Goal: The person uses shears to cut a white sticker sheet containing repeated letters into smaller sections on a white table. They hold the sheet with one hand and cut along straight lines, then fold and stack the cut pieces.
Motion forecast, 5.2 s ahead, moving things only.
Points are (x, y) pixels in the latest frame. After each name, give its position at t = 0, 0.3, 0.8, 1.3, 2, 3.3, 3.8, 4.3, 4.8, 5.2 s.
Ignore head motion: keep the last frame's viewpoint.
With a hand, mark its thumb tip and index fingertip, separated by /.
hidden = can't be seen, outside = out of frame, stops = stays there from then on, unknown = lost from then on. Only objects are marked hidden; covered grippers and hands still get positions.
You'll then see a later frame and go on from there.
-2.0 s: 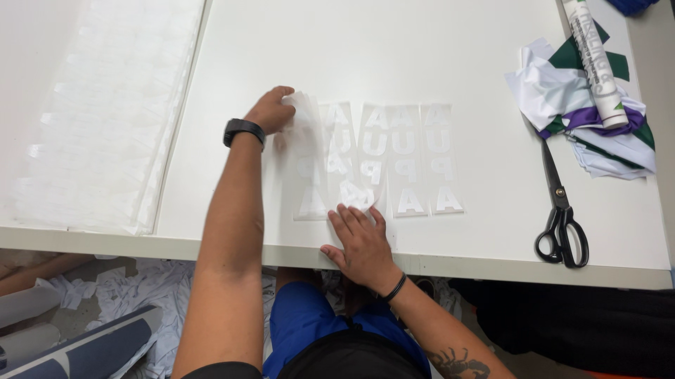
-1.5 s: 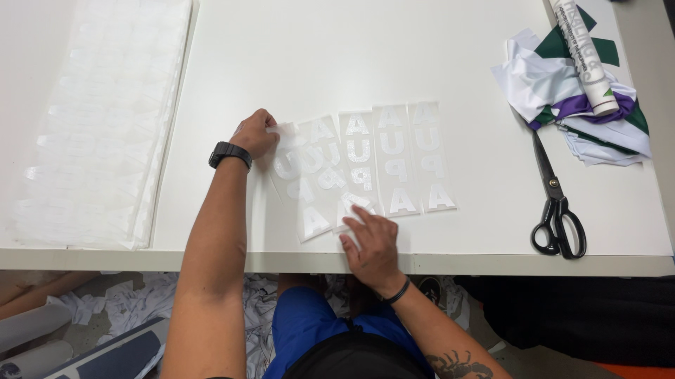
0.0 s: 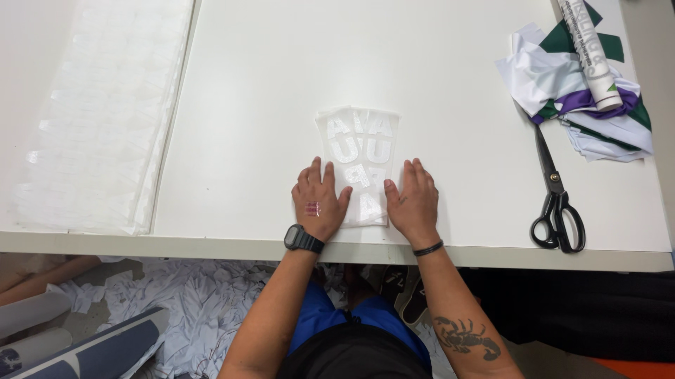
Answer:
stack of cut letter sticker strips: (361, 166) (368, 178) (369, 198) (371, 218) (376, 230) (380, 226) (378, 211) (378, 189) (378, 187) (381, 192)
left hand: (349, 190)/(329, 164) (369, 206)/(355, 179) (359, 192)/(360, 167) (345, 238)/(340, 187) (352, 246)/(349, 205) (341, 237)/(331, 208) (327, 210)/(330, 200) (330, 196)/(332, 184) (335, 200)/(334, 188) (345, 203)/(344, 195)
right hand: (388, 183)/(409, 163) (385, 185)/(395, 163) (391, 206)/(410, 169) (400, 235)/(402, 190) (404, 257)/(403, 216) (413, 237)/(424, 210) (415, 217)/(417, 205) (419, 205)/(424, 198) (410, 208)/(417, 196) (407, 215)/(415, 188)

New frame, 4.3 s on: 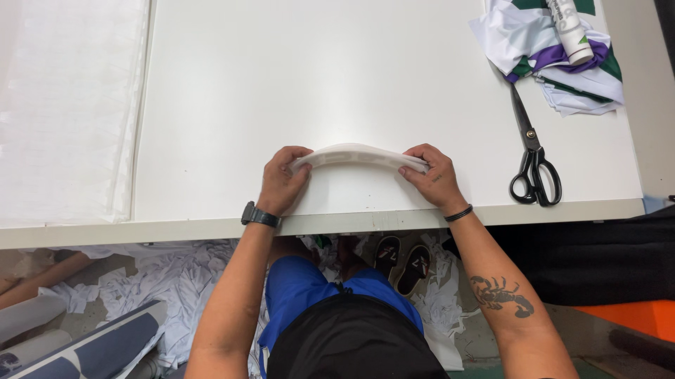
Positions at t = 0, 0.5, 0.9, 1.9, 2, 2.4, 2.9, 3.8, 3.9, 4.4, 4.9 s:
stack of cut letter sticker strips: (356, 156) (357, 153) (360, 158) (363, 163) (364, 167) (359, 178) (334, 171) (183, 127) (182, 129) (171, 119) (173, 124)
left hand: (309, 166)/(310, 153) (315, 170)/(313, 158) (325, 173)/(324, 164) (319, 180)/(320, 172) (317, 181)/(321, 174) (311, 177)/(316, 171) (283, 183)/(286, 174) (185, 186)/(180, 171) (195, 191)/(178, 172) (203, 123)/(147, 99) (198, 115)/(155, 96)
right hand: (399, 168)/(403, 161) (390, 172)/(396, 159) (387, 178)/(394, 150) (397, 176)/(401, 167) (398, 177)/(402, 168) (405, 180)/(407, 178) (386, 159)/(385, 157) (271, 115)/(268, 97) (260, 114)/(257, 96) (168, 88)/(151, 38) (165, 79)/(150, 32)

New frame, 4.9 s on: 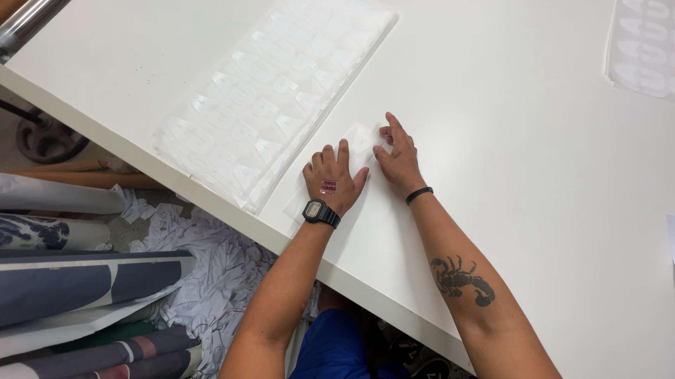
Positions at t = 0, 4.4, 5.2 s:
stack of cut letter sticker strips: (340, 168) (331, 181) (331, 181)
left hand: (364, 172)/(342, 139) (290, 168)/(291, 175) (346, 240)/(347, 222)
right hand: (369, 140)/(383, 98) (401, 286)/(404, 275) (458, 320)/(479, 307)

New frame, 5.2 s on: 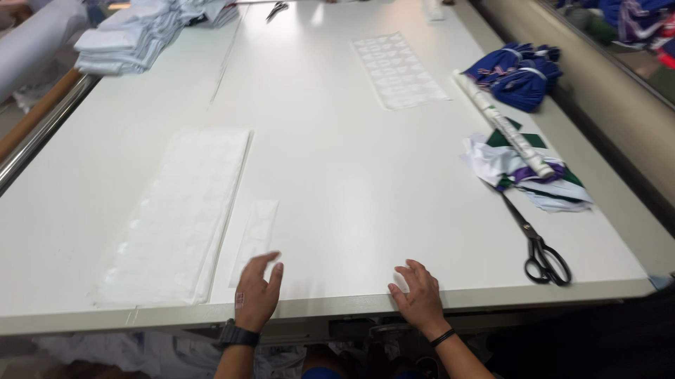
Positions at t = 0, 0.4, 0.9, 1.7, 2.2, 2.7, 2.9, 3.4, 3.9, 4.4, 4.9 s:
black shears: (533, 238) (533, 238) (533, 238) (533, 238) (533, 238) (533, 238) (533, 238) (535, 241) (602, 326) (494, 365) (441, 378)
white letter sticker sheet: (179, 214) (179, 214) (185, 210) (177, 211) (338, 205) (416, 231) (401, 235) (401, 228) (411, 237) (449, 233) (444, 230)
left hand: (279, 268)/(275, 258) (267, 263)/(248, 247) (200, 254)/(189, 258) (206, 227)/(209, 215) (369, 257)/(372, 249) (376, 294)/(370, 273) (343, 280)/(334, 262) (344, 283)/(336, 262) (348, 286)/(343, 261) (375, 283)/(368, 262) (376, 292)/(368, 269)
right hand: (387, 279)/(395, 262) (390, 276)/(402, 261) (396, 282)/(407, 267) (393, 281)/(403, 264) (407, 277)/(415, 260) (408, 275)/(418, 252) (402, 276)/(409, 257) (527, 263)/(543, 259) (580, 334)/(605, 355) outside outside

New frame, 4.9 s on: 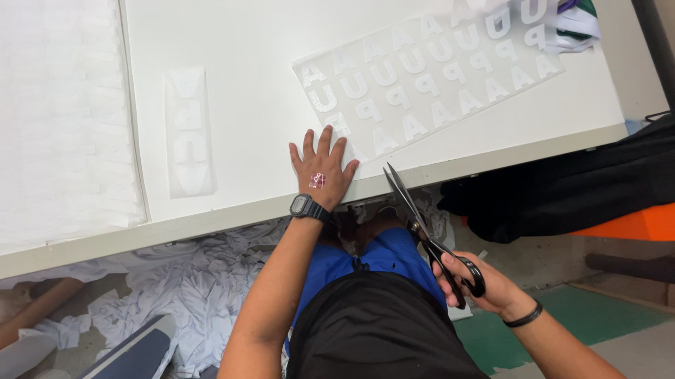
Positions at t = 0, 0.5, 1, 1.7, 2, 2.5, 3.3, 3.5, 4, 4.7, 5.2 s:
black shears: (426, 238) (411, 222) (409, 222) (409, 223) (409, 221) (409, 221) (401, 206) (397, 200) (388, 178) (371, 143) (357, 111)
white letter sticker sheet: (430, 80) (425, 76) (428, 77) (432, 79) (433, 77) (432, 76) (429, 77) (428, 77) (429, 78) (430, 73) (434, 65)
left hand: (355, 164)/(343, 140) (355, 163)/(340, 136) (354, 163)/(340, 135) (351, 138)/(329, 110) (352, 139)/(335, 109) (352, 133)/(331, 103) stops
right hand: (447, 254)/(437, 274) (424, 246)/(425, 262) (418, 247)/(423, 263) (416, 246)/(422, 262) (416, 245)/(422, 262) (417, 246)/(423, 263) (409, 227)/(414, 245) (404, 220)/(410, 239) (395, 196)/(400, 215) (375, 154)/(383, 177) (350, 114)/(361, 141)

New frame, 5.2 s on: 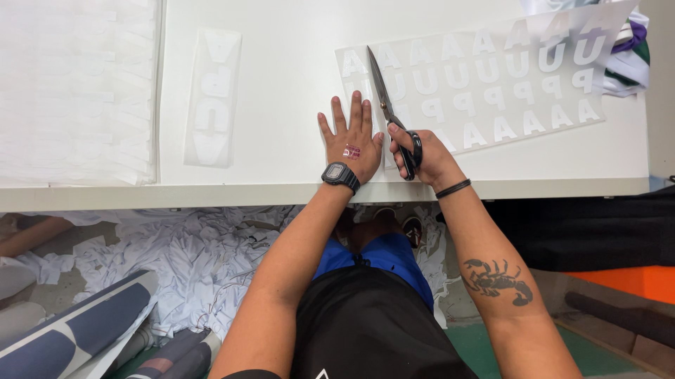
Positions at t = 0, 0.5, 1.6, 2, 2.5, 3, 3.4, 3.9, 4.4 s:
black shears: (390, 116) (425, 169) (426, 237) (427, 236) (427, 234) (424, 223) (417, 206) (413, 178) (409, 147)
white letter sticker sheet: (480, 86) (502, 89) (487, 99) (483, 100) (480, 97) (482, 98) (483, 97) (484, 96) (485, 91)
left hand: (381, 134)/(365, 98) (379, 133)/(364, 93) (394, 150)/(377, 108) (397, 146)/(377, 107) stops
right hand: (384, 118)/(388, 146) (441, 196)/(424, 209) (430, 264)/(429, 279) (425, 263)/(428, 279) (426, 262)/(429, 279) (424, 246)/(426, 265) (420, 227)/(419, 246) (415, 196)/(414, 217) (411, 163)/(412, 185)

